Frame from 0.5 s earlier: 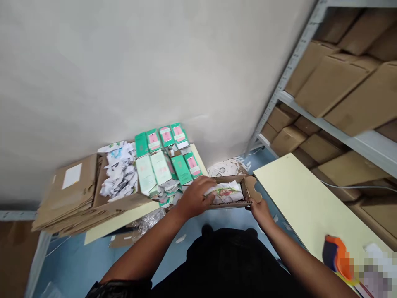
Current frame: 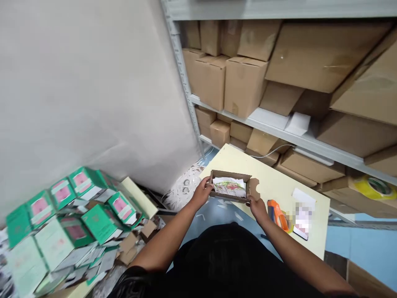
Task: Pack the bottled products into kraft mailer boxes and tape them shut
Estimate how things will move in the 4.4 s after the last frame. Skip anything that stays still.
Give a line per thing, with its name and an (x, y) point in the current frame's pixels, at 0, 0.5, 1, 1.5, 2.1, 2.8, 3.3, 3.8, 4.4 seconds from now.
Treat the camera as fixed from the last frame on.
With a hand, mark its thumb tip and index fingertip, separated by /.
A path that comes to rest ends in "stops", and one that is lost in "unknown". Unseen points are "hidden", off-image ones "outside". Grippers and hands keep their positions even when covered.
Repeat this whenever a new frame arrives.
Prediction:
kraft mailer box: (231, 187) (250, 175) (247, 173) (246, 173) (247, 174) (247, 174) (240, 169) (239, 169) (241, 171)
crumpled packing paper: (229, 187) (248, 174) (248, 170) (247, 170) hidden hidden hidden hidden hidden
orange and blue tape dispenser: (279, 216) (279, 216) (279, 216) (279, 216) (276, 212) (278, 210) (253, 183) stops
left hand: (212, 185)/(212, 177) (234, 167)/(233, 164) (233, 175)/(236, 170) (237, 163)/(241, 155) (236, 173)/(241, 174) (236, 173)/(241, 173) (234, 171)/(240, 171) (234, 169)/(238, 170) (241, 158)/(241, 163)

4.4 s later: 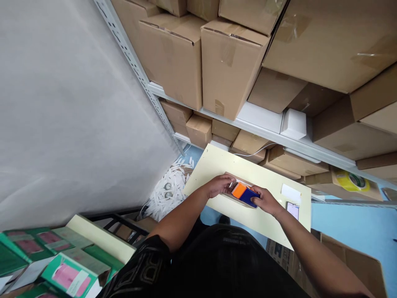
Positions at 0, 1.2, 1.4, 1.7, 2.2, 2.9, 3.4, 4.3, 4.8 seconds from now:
orange and blue tape dispenser: (244, 194) (240, 188) (242, 189) (241, 189) (241, 188) (255, 195) (279, 207) (268, 211) (266, 210)
left hand: (236, 180)/(235, 182) (225, 182)/(222, 182) (223, 179)/(219, 179) (222, 178)/(218, 179) (219, 182)/(221, 173) (228, 196)/(228, 176) (227, 195)/(229, 176) (228, 195)/(229, 175) (227, 195)/(225, 173)
right hand: (253, 200)/(249, 197) (237, 186)/(246, 189) (239, 185)/(249, 191) (239, 186)/(248, 190) (238, 183)/(247, 190) (249, 189)/(260, 196) (278, 203)/(287, 211) (264, 198)/(268, 206) (268, 212)/(271, 216)

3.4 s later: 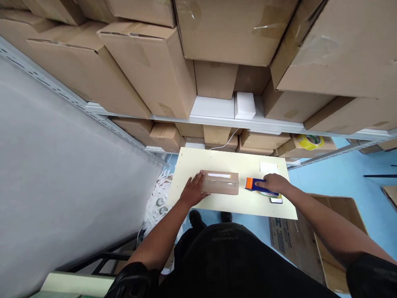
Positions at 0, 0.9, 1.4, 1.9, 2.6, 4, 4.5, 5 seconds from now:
orange and blue tape dispenser: (261, 186) (253, 193) (253, 192) (254, 192) (252, 191) (253, 218) (254, 223) (237, 222)
left hand: (209, 193)/(205, 174) (210, 192)/(205, 173) (209, 192)/(201, 172) (207, 192)/(202, 177) (200, 177)/(200, 183) (247, 203)/(247, 210) (247, 188)/(244, 190) (234, 185)/(236, 185)
right hand: (255, 183)/(266, 187) (244, 183)/(251, 189) (252, 194)/(257, 196) (242, 198)/(244, 187) (240, 187)/(243, 187) (256, 222)/(255, 225) (259, 218)/(256, 230) (244, 212)/(236, 216)

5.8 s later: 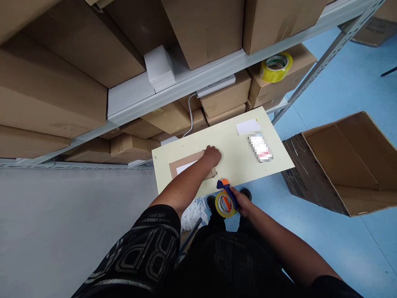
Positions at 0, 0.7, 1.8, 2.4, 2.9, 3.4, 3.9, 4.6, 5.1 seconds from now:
kraft mailer box: (189, 167) (192, 170) (202, 162) (205, 157) (203, 155) (202, 154) (207, 163) (200, 158) (202, 161)
orange and blue tape dispenser: (226, 199) (225, 197) (230, 161) (228, 189) (233, 163) (232, 169) (231, 174) (234, 186) (233, 174)
left hand: (211, 162)/(216, 160) (179, 191)/(190, 175) (211, 182)/(200, 164) (217, 174)/(204, 160) (202, 175)/(201, 155) (206, 167)/(199, 151) (207, 188)/(209, 172) (211, 177)/(205, 160) (214, 184)/(210, 167)
right hand: (229, 186)/(225, 194) (227, 185)/(222, 191) (231, 154)/(228, 158) (234, 180)/(226, 184) (234, 157)/(231, 160) unknown

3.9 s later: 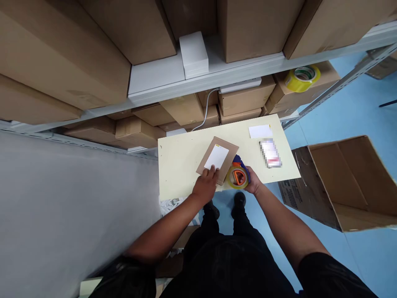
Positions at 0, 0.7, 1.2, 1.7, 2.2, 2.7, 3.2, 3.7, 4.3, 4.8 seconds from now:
kraft mailer box: (218, 160) (212, 154) (213, 157) (208, 156) (222, 163) (209, 154) stops
orange and blue tape dispenser: (238, 175) (241, 187) (240, 175) (241, 166) (237, 163) (233, 159) (235, 197) (229, 185) (247, 173) (251, 165)
left hand: (214, 185)/(219, 169) (219, 174)/(216, 156) (222, 182)/(220, 164) (212, 171)/(211, 154) (224, 186)/(221, 167) (214, 176)/(213, 157) (219, 172)/(213, 153) (219, 173)/(213, 153) (218, 173)/(213, 154) (205, 152)/(205, 144)
right hand: (242, 167)/(238, 170) (243, 178)/(238, 181) (242, 168)/(242, 173) (243, 160)/(242, 164) unknown

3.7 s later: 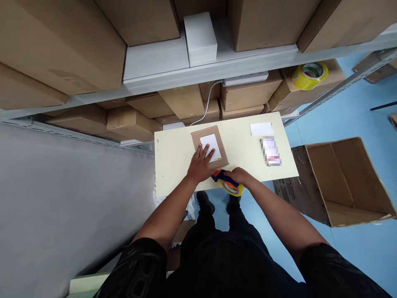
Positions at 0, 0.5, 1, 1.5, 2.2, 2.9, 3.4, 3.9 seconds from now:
kraft mailer box: (209, 148) (211, 148) (211, 149) (210, 153) (213, 158) (212, 166) stops
orange and blue tape dispenser: (229, 183) (248, 171) (253, 163) stops
left hand: (220, 170)/(214, 150) (218, 170)/(214, 150) (206, 148)/(206, 140) (193, 149)/(191, 145) (190, 149)/(194, 156) (186, 172)/(191, 176) (175, 171)/(178, 172) (229, 137)/(230, 138)
right hand: (225, 172)/(229, 178) (250, 176)/(252, 177) (244, 175)/(249, 168) (222, 162)/(223, 162) (228, 146)/(228, 152) (235, 167)/(233, 170) (236, 175)/(235, 177) (266, 146)/(262, 149)

